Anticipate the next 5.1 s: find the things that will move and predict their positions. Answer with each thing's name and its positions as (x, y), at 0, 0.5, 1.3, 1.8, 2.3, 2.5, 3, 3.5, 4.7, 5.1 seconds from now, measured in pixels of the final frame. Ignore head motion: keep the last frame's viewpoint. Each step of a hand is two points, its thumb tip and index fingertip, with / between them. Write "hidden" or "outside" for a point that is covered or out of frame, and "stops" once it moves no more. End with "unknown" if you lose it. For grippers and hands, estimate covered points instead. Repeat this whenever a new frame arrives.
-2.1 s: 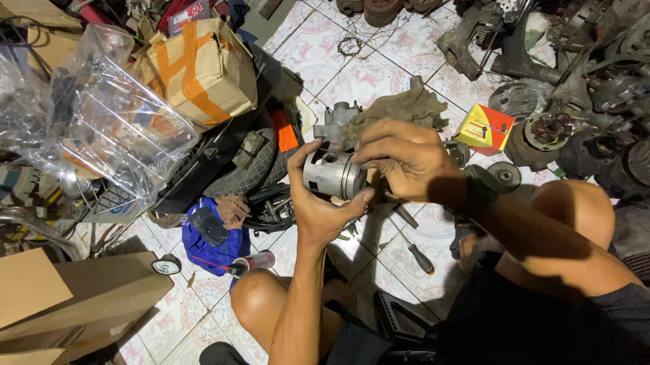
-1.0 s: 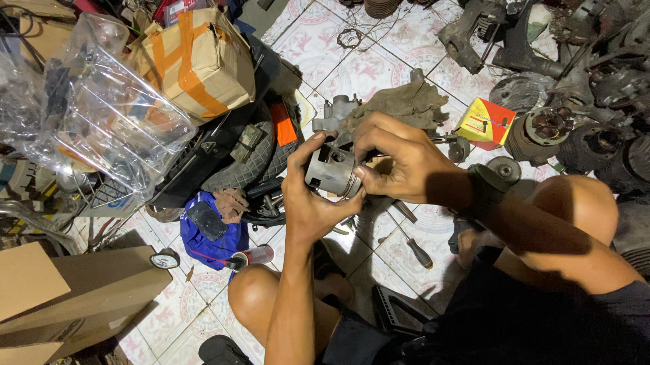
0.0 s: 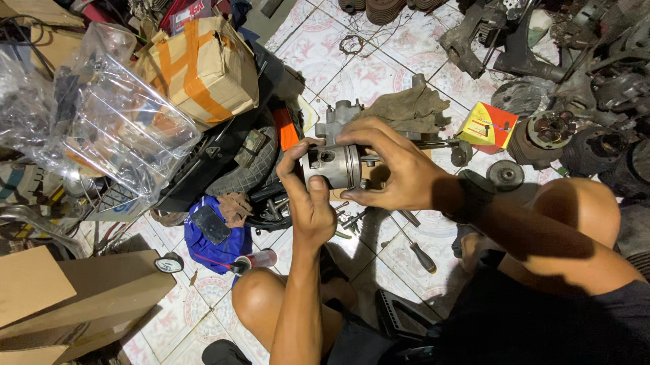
left hand: (310, 183)/(304, 153) (309, 178)/(300, 149) (311, 176)/(302, 149) (312, 176)/(302, 149) (310, 175)/(300, 149) (311, 174)/(300, 148) (316, 174)/(306, 147) (356, 196)/(315, 155) (355, 195)/(323, 156) (347, 186)/(314, 157)
right hand: (344, 202)/(339, 144) (340, 195)/(339, 144) (343, 192)/(344, 143) (344, 191)/(343, 144) (347, 194)/(342, 142) (346, 190)/(343, 142) (347, 190)/(344, 148) (353, 195)/(343, 157) (353, 201)/(343, 160) (354, 197)/(344, 144)

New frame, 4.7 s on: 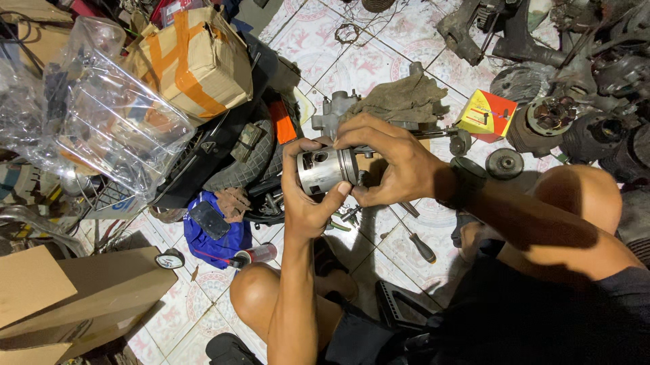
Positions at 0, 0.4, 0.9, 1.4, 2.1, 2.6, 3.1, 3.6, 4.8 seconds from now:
silver piston with side ports: (326, 170) (321, 162) (249, 160) (230, 177) (235, 185) (251, 182) (280, 173) (319, 179) (328, 170)
small thin metal pick: hidden hidden hidden hidden hidden hidden (333, 139) (365, 149) (359, 152)
left hand: (349, 186)/(316, 147) (340, 177)/(306, 149) (250, 160)/(237, 149) (233, 175)/(221, 174) (237, 185)/(221, 179) (262, 181)/(239, 172) (289, 179)/(265, 159) (335, 191)/(305, 159) (342, 178)/(316, 144)
right hand: (347, 192)/(336, 150) (348, 188)/(337, 134) (350, 159)/(346, 151) (333, 193)/(332, 192) (340, 193)/(339, 196) (316, 191)/(324, 190) (332, 146)/(328, 138) (359, 157)/(356, 150) (357, 157)/(353, 156)

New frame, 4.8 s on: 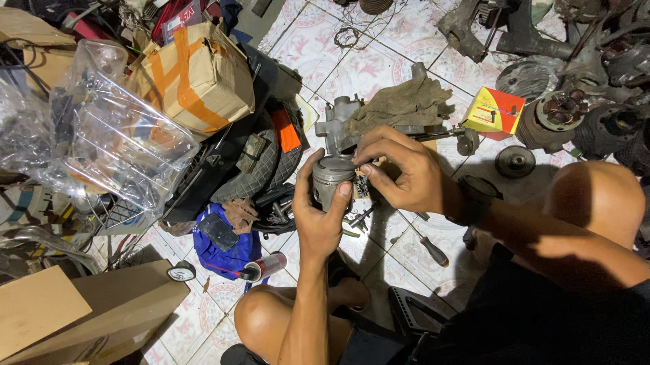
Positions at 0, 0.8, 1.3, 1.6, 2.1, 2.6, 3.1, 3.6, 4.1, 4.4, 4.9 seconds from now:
silver piston with side ports: (332, 181) (361, 192) (353, 195) (363, 196) (367, 195) (347, 184) (347, 185) (347, 186) (347, 188) (346, 188) (353, 179)
left hand: (346, 189)/(318, 156) (379, 209)/(342, 158) (325, 190)/(354, 174) (331, 192)/(348, 158) (338, 192)/(349, 169) (317, 186)/(325, 161) (323, 187)/(328, 158) (323, 188)/(327, 161) (315, 188)/(324, 166) (312, 186)/(322, 166) (317, 182)/(326, 159)
right hand: (361, 169)/(356, 167) (359, 160)/(354, 158) (364, 154)/(354, 152) (364, 157)/(355, 153) (366, 157)/(362, 150) (368, 181)/(360, 170) (369, 175)/(362, 172) (369, 174)/(366, 173) (372, 178)/(370, 177) (372, 189)/(372, 179) (356, 197)/(369, 157)

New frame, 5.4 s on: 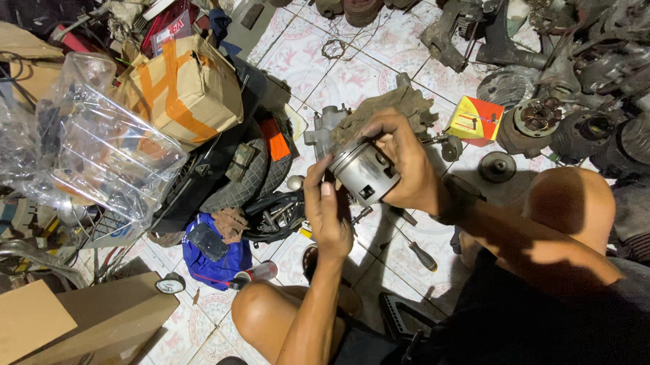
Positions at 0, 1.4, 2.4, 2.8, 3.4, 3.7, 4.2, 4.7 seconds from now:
silver piston with side ports: (364, 171) (366, 176) (364, 173) (361, 169) (326, 174) (329, 175) (333, 176) (330, 171)
left hand: (322, 193)/(326, 164) (384, 213)/(324, 167) (370, 206)/(325, 171) (370, 201)/(321, 159) (340, 193)/(304, 158) (339, 193)/(306, 159) (341, 194)/(310, 157) (330, 195)/(288, 155)
right hand: (353, 179)/(368, 139) (357, 217)/(370, 147) (355, 180)/(375, 153) (353, 175)/(371, 150) (337, 184)/(329, 141) (338, 187)/(334, 139) stops

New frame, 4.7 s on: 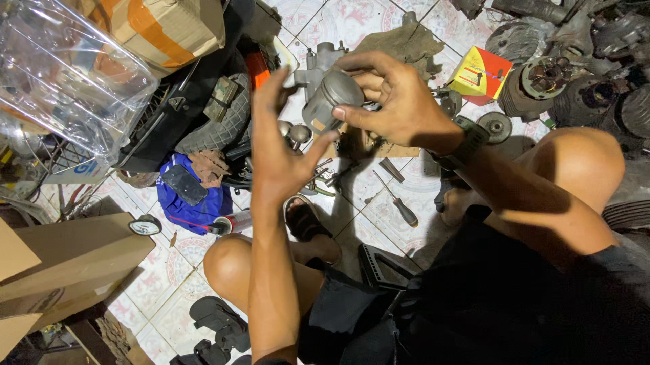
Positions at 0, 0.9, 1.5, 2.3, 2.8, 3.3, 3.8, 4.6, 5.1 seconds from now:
silver piston with side ports: (333, 101) (319, 142) (318, 146) (312, 151) stops
dull grey domed piston: (300, 134) (300, 134) (300, 134) (300, 134) (300, 134) (300, 134) (300, 134) (303, 129) (365, 138)
left hand: (330, 131)/(284, 76) (81, 171)/(77, 160) (81, 186)/(80, 176) (112, 160)/(111, 152) (170, 126)/(178, 112) (196, 104)/(209, 95) (173, 127)/(187, 121) (167, 134)/(181, 130) (188, 134)/(203, 126)
right hand: (340, 121)/(342, 70) (309, 155)/(312, 134) (307, 155)/(308, 137) (313, 164)/(305, 148) (366, 164)/(367, 157) (391, 162)/(390, 160) (306, 149)/(306, 127) (303, 143)/(306, 128) (357, 150)/(372, 134)

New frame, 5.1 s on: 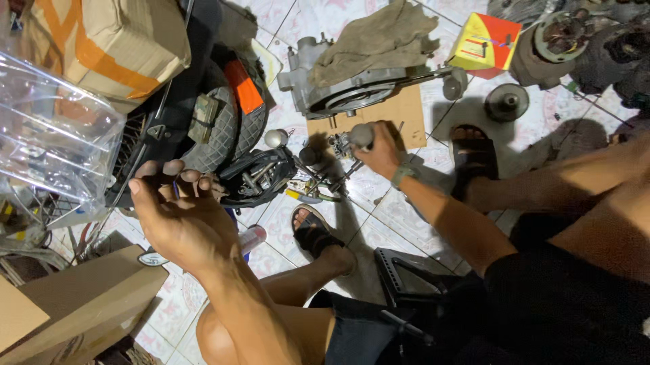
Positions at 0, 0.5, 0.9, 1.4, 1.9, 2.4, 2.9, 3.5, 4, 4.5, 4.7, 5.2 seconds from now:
dull grey domed piston: (361, 136) (402, 108) stops
black and yellow screwdriver: (413, 200) (413, 200) (413, 200) (407, 195) (373, 182) (359, 169) (358, 168) stops
left hand: (134, 190)/(155, 173) (193, 156)/(209, 144) (192, 165)/(204, 151) (272, 126)/(279, 126) (357, 140)/(351, 137) (344, 126)/(338, 119) (344, 125)/(339, 116) (345, 125)/(340, 115) (346, 123)/(340, 114) (346, 121)/(343, 121) (344, 122)/(344, 121) (350, 121)/(350, 121)
right hand: (354, 150)/(367, 131) (394, 120)/(407, 102) (395, 118)/(409, 97) (403, 209)/(413, 196) (371, 176)/(371, 167) (357, 162)/(355, 155) (356, 160)/(355, 153) (357, 159)/(355, 153) (357, 158)/(348, 152) (346, 160)/(351, 151) (351, 152)/(348, 152) (349, 146)/(350, 149)

